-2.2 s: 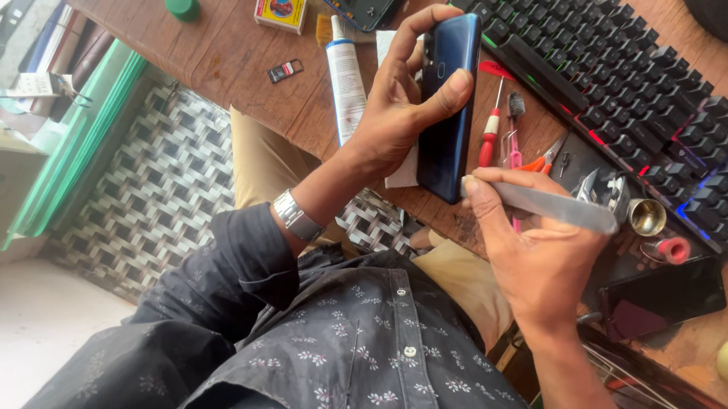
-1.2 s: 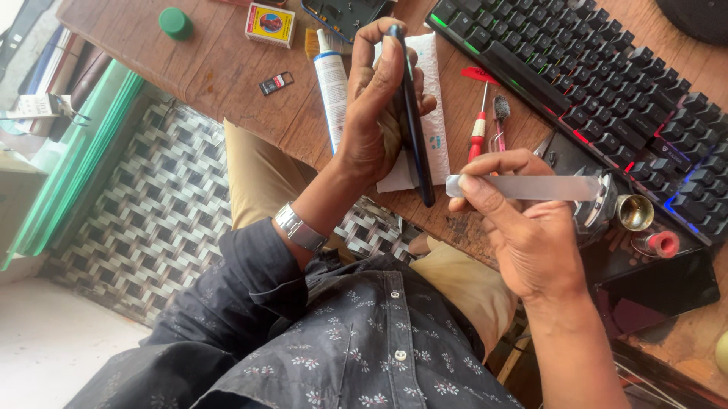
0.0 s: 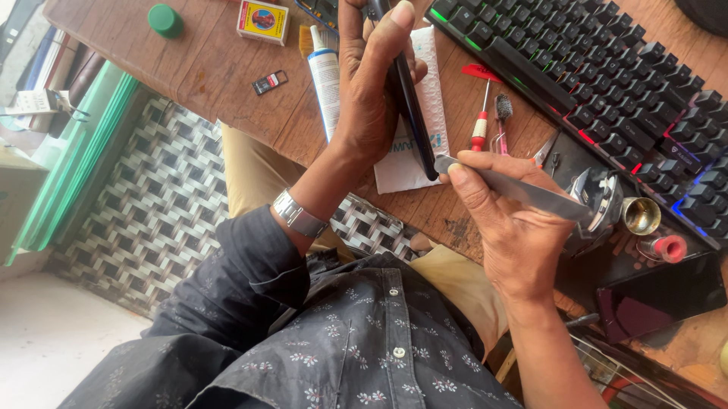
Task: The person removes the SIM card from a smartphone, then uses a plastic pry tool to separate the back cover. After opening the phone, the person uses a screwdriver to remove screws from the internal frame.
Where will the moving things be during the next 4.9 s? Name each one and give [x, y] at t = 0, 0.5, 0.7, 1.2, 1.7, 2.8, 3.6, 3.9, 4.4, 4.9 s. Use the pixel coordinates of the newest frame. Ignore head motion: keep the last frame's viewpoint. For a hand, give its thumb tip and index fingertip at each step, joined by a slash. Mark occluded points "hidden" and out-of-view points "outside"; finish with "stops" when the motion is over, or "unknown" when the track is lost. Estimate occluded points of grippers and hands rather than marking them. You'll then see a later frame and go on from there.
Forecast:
smartphone: [409, 102] [417, 110] [424, 111] [427, 108] [436, 109] [437, 102] [428, 88] [413, 79] [420, 82] [426, 86]
flat metal pry tool: [515, 189] [508, 185] [508, 184] [504, 196] [500, 218] [473, 215] [553, 206] [554, 194] [532, 202] [533, 211]
left hand: [395, 25]/outside [412, 17]/outside [427, 11]/outside [436, 7]/[426, 5] [438, 6]/[409, 7] [429, 10]/outside outside outside outside/[411, 4] outside/[418, 5]
right hand: [458, 176]/[467, 159] [450, 175]/[454, 159] [446, 175]/[448, 157] [443, 171]/[450, 157] [464, 167]/[469, 155] [453, 162]/[455, 154] [492, 156]/[507, 148] [500, 157]/[515, 148] [474, 167]/[495, 155] [468, 165]/[490, 160]

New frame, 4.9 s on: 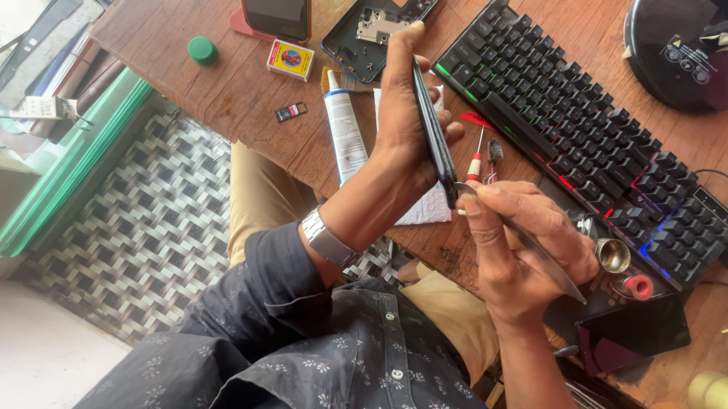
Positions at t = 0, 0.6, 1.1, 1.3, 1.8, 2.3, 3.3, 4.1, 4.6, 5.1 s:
smartphone: [432, 127] [432, 137] [434, 136] [441, 138] [440, 140] [441, 137] [428, 131] [411, 121] [411, 128] [429, 136]
flat metal pry tool: [523, 239] [521, 258] [510, 264] [530, 259] [528, 248] [525, 241] [502, 244] [476, 236] [471, 229] [461, 234]
left hand: [413, 28]/[429, 60] [427, 33]/[435, 61] [435, 38]/[444, 75] [431, 26]/[444, 66] [452, 63]/[444, 82] [445, 64]/[438, 82] [432, 73]/[423, 63] [420, 72]/[411, 43] [413, 71]/[409, 62] [427, 65]/[420, 48]
right hand: [469, 196]/[488, 193] [461, 206]/[477, 198] [457, 208]/[474, 200] [469, 194]/[489, 184] [477, 192]/[502, 183] [479, 191]/[503, 183] [460, 205]/[469, 203] [441, 205]/[448, 194] [434, 199]/[441, 190] [436, 196]/[447, 192]

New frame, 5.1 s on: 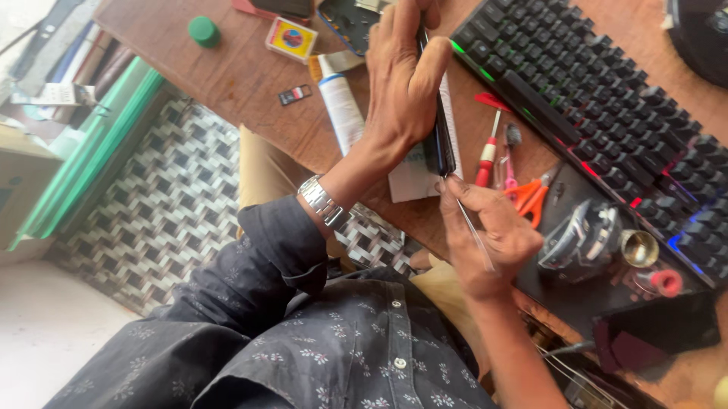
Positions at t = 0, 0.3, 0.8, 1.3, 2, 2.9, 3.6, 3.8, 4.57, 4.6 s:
smartphone: [439, 119] [457, 125] [485, 125] [398, 174] [415, 154] [408, 152] [250, 177] [265, 170] [337, 140] [329, 139]
flat metal pry tool: [471, 225] [488, 217] [608, 188] [515, 134] [534, 152] [561, 162] [355, 121] [352, 125] [556, 193] [544, 190]
white and blue glue tube: [340, 108] [340, 108] [340, 108] [340, 108] [340, 108] [340, 108] [340, 108] [329, 99] [542, 155] [542, 150]
left hand: [437, 41]/[431, 22] [454, 25]/[438, 9] [484, 138]/[445, 57] [401, 174]/[377, 142] [405, 201]/[393, 120] [410, 210]/[366, 142] [291, 216]/[234, 179] [306, 213]/[243, 169] [350, 192]/[297, 141] [346, 190]/[294, 141]
right hand: [445, 184]/[457, 179] [463, 177]/[475, 175] [558, 165]/[569, 155] [471, 136]/[477, 126] [501, 135]/[493, 128] [532, 147]/[521, 136] [322, 143]/[371, 117] [340, 135]/[377, 130] [507, 183]/[560, 165] [504, 183]/[559, 159]

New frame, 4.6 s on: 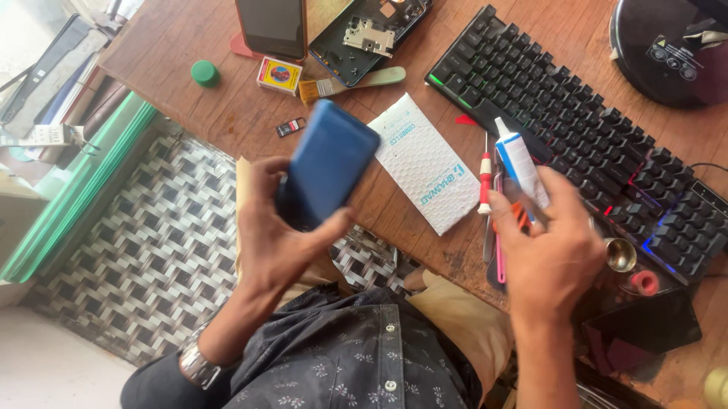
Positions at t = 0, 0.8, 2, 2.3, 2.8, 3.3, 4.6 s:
smartphone: [326, 165] [391, 161] [384, 177] [391, 178] [395, 177] [404, 161] [403, 150]
flat metal pry tool: [526, 202] [499, 176] [504, 187] [502, 188] [495, 190] [515, 177] [499, 170]
left hand: [345, 212]/[294, 169] [387, 206]/[352, 140] [384, 216]/[364, 146] [396, 225]/[383, 137] [398, 227]/[390, 133] [408, 204]/[391, 124] [401, 186]/[368, 128]
right hand: [489, 198]/[535, 174] [488, 163]/[470, 155] [457, 183]/[466, 170] [466, 185]/[467, 173] [465, 194]/[459, 180] [465, 170]/[472, 159] [471, 158]/[472, 144]

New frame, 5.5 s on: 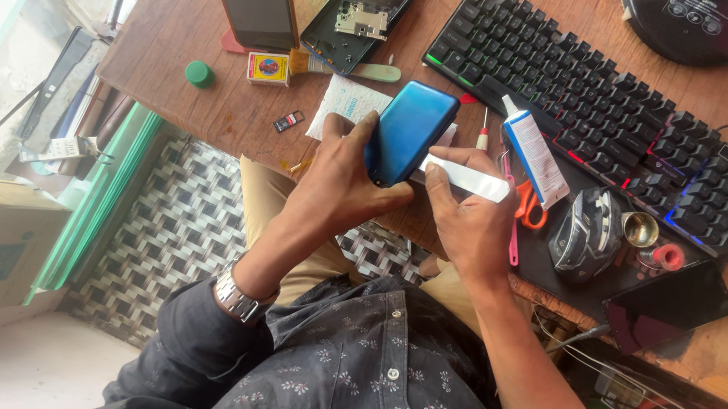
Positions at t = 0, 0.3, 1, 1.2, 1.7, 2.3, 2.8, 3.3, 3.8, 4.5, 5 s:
smartphone: [409, 133] [415, 129] [418, 123] [420, 122] [404, 146] stops
blue phone back cover: hidden hidden hidden hidden [373, 111] [274, 135] [205, 165] [221, 162] [228, 123] [220, 117] [219, 112]
flat metal pry tool: [465, 177] [464, 176] [475, 168] [479, 171] [478, 181] [495, 157] [296, 117] [319, 66] [274, 93] stops
SIM card tray: [288, 120] [288, 120] [288, 120] [288, 120] [288, 120] [281, 123] [276, 126] [297, 82] [254, 114] stops
left hand: [407, 191]/[369, 113] [417, 187]/[370, 114] [429, 178]/[378, 114] [429, 171]/[381, 122] [349, 136]/[365, 132] [260, 185]/[267, 160] [185, 197]/[171, 171] [191, 185]/[176, 163] [213, 120]/[204, 99] [206, 88]/[187, 69] [207, 83]/[188, 61]
right hand: [431, 165]/[434, 157] [435, 161]/[439, 151] [443, 153]/[444, 145] [444, 154]/[447, 144] [451, 166]/[454, 155] [468, 144]/[447, 136] [290, 119]/[277, 107] [308, 86]/[311, 73] [261, 112]/[269, 100] [257, 110]/[274, 98] [257, 109]/[266, 97]

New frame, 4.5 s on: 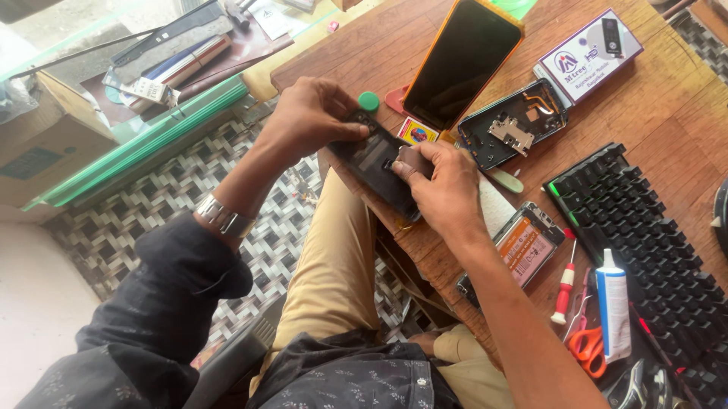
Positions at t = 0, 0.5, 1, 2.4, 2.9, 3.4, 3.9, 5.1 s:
smartphone: [521, 248] [521, 248] [521, 248] [521, 248] [521, 248] [525, 264] [533, 260] [532, 268]
blue phone back cover: [378, 165] [380, 161] [399, 165] stops
flat metal pry tool: [415, 161] [418, 164] [494, 179] [597, 263] [542, 282] [496, 297] [530, 295] hidden
white and blue glue tube: [613, 307] [613, 307] [613, 307] [613, 307] [613, 307] [613, 307] [613, 307] [621, 274]
yellow matchbox: [417, 133] [417, 133] [417, 133] [359, 33] [368, 63] stops
white padded packet: [494, 204] [494, 204] [494, 204] [494, 204] [494, 204] [493, 213] [496, 223] [498, 255]
left hand: [365, 131]/[353, 107] [367, 126]/[357, 102] [372, 105]/[357, 80] [357, 18]/outside [395, 92]/[388, 82] [471, 222]/[467, 200] [473, 229]/[474, 214] [475, 254]/[476, 239]
right hand: [395, 165]/[413, 162] [399, 166]/[409, 159] [467, 175]/[474, 164] [560, 239]/[566, 232] [544, 282]/[570, 271] [444, 284]/[537, 264] [485, 302]/[536, 273] [609, 290]/[637, 289]

